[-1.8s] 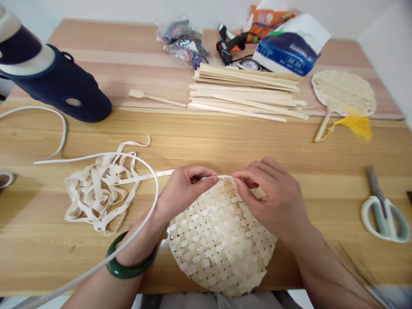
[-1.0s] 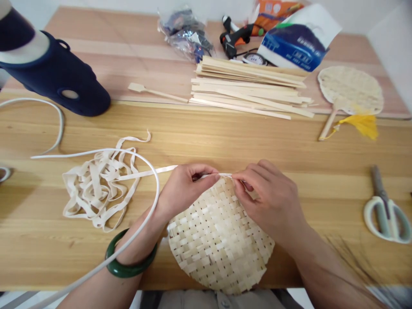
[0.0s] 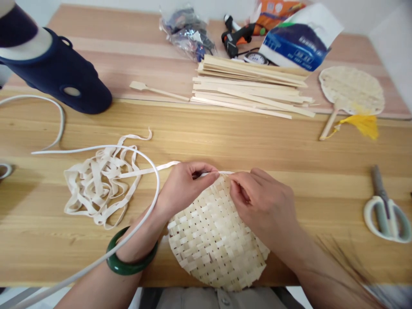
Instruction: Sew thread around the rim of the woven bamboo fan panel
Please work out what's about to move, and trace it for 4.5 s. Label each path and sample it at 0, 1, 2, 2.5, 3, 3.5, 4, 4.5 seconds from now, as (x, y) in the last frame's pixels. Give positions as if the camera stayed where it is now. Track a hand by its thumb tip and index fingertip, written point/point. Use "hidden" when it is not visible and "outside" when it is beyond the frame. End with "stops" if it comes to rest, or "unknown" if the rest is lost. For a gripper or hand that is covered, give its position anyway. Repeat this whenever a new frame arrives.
round woven bamboo fan panel: (219, 233) (218, 234) (218, 225) (220, 233) (230, 253) (232, 252) (225, 246) (228, 253)
needle with thin cream thread: (228, 178) (229, 175) (282, 184) (248, 179) (227, 176) (233, 164) (277, 158) (309, 164)
long white edging ribbon: (102, 184) (98, 185) (92, 187) (80, 194) (73, 197) (80, 192) stops
left hand: (220, 173)/(220, 180) (219, 173)/(219, 180) (212, 166)/(211, 173) (214, 170)/(214, 176) (226, 182)/(227, 187) (226, 182)/(225, 185) (220, 178)/(219, 183) (222, 180)/(220, 187)
right hand: (238, 184)/(234, 190) (236, 179)/(234, 182) (319, 195)/(299, 186) (337, 227)/(358, 208) (232, 175)/(224, 177) (238, 146)/(241, 153) (324, 115)/(338, 123) outside/(403, 126)

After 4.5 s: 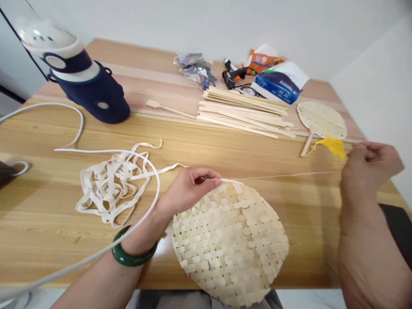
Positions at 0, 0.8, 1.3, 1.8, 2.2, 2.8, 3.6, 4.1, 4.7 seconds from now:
round woven bamboo fan panel: (229, 242) (222, 238) (222, 232) (223, 231) (219, 230) (218, 225) (218, 228) (217, 229) (221, 234)
needle with thin cream thread: (293, 175) (222, 173) hidden hidden hidden hidden hidden hidden hidden
long white edging ribbon: (112, 186) (113, 183) (116, 179) (117, 179) (117, 181) stops
left hand: (224, 181)/(222, 188) (221, 179)/(222, 183) (216, 170)/(219, 180) (220, 176)/(221, 183) (221, 177)/(222, 182) (216, 171)/(218, 175) (218, 175)/(222, 176) (218, 177)/(218, 184) (222, 182)/(221, 187)
right hand: (357, 147)/(352, 147) (227, 174)/(227, 178) (229, 171)/(229, 175) (230, 170)/(229, 174) (234, 187)/(230, 189) (230, 182)/(227, 185) (229, 183)/(226, 187) (232, 180)/(229, 182) (233, 181)/(227, 185)

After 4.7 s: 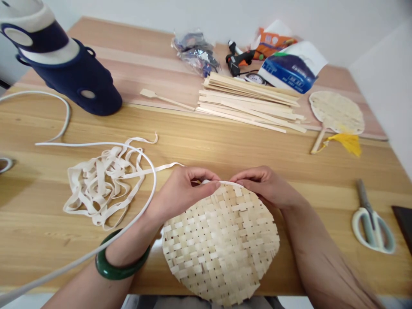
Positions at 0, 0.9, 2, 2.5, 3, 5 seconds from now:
round woven bamboo fan panel: (221, 243) (225, 248) (227, 250) (228, 249) (216, 236) (216, 230)
needle with thin cream thread: hidden hidden hidden (222, 182) (227, 172) (251, 164)
long white edging ribbon: (103, 185) (105, 185) (102, 187) (101, 186) (93, 189) (94, 183)
left hand: (223, 184)/(222, 189) (224, 186)/(223, 190) (224, 185)/(222, 189) (224, 185)/(222, 188) (213, 172)/(211, 175) (212, 172)/(217, 177)
right hand: (235, 182)/(228, 186) (231, 183)/(227, 188) (227, 190)/(227, 185) (227, 186)/(225, 186) (237, 176)/(231, 174) (269, 171)/(264, 166)

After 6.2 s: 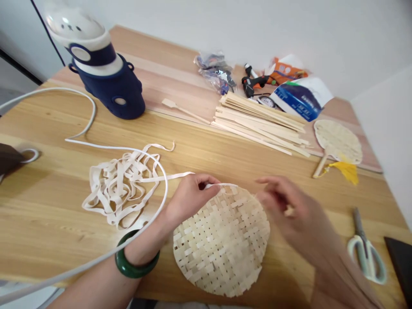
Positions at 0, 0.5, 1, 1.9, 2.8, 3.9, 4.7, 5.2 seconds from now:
round woven bamboo fan panel: (221, 240) (221, 244) (222, 243) (220, 243) (218, 243) (218, 246) (222, 243) (240, 251)
needle with thin cream thread: (250, 189) hidden hidden (244, 187) (242, 187) (226, 188) (244, 186) (256, 184)
left hand: (220, 187)/(222, 191) (224, 190)/(224, 196) (225, 189)/(225, 193) (225, 189)/(224, 194) (221, 192)/(221, 195) (224, 193)/(224, 197) (226, 188)/(222, 192) (236, 195)/(232, 197)

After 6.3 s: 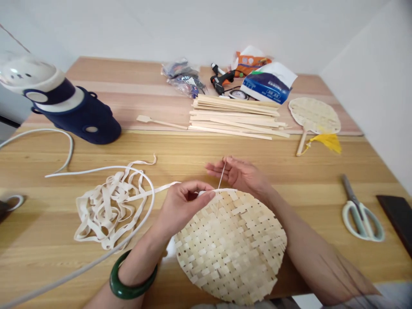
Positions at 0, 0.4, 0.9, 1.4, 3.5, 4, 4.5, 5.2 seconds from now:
round woven bamboo fan panel: (230, 246) (231, 246) (233, 249) (226, 240) (239, 157) (239, 157) (239, 157) (240, 222)
needle with thin cream thread: (222, 174) (247, 173) (266, 174) (240, 173) hidden hidden hidden hidden
long white edging ribbon: (109, 210) (109, 210) (108, 210) (109, 212) (107, 194) (107, 194) (107, 194) (111, 208)
right hand: (226, 157)/(227, 163) (276, 132)/(277, 136) (310, 138)/(308, 138) (238, 153)/(239, 154) (231, 151)/(229, 158) (231, 151)/(231, 158) (232, 153)/(230, 155) (237, 151)/(236, 153)

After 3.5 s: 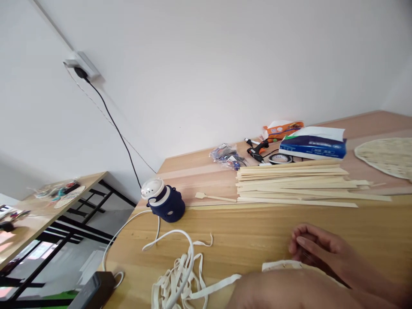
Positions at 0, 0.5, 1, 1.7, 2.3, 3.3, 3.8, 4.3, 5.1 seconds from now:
round woven bamboo fan panel: (299, 276) (299, 276) (299, 276) outside outside outside outside outside outside
long white edging ribbon: (177, 286) (177, 286) (177, 286) outside outside (185, 305) outside (186, 306) (187, 304)
right hand: (295, 236)/(297, 245) (295, 236)/(299, 245) (297, 238)/(297, 239) (304, 237)/(304, 240) (306, 283)/(312, 285) (307, 254)/(316, 260) (296, 281)/(303, 284) (298, 287)/(301, 288) (297, 280)/(302, 284)

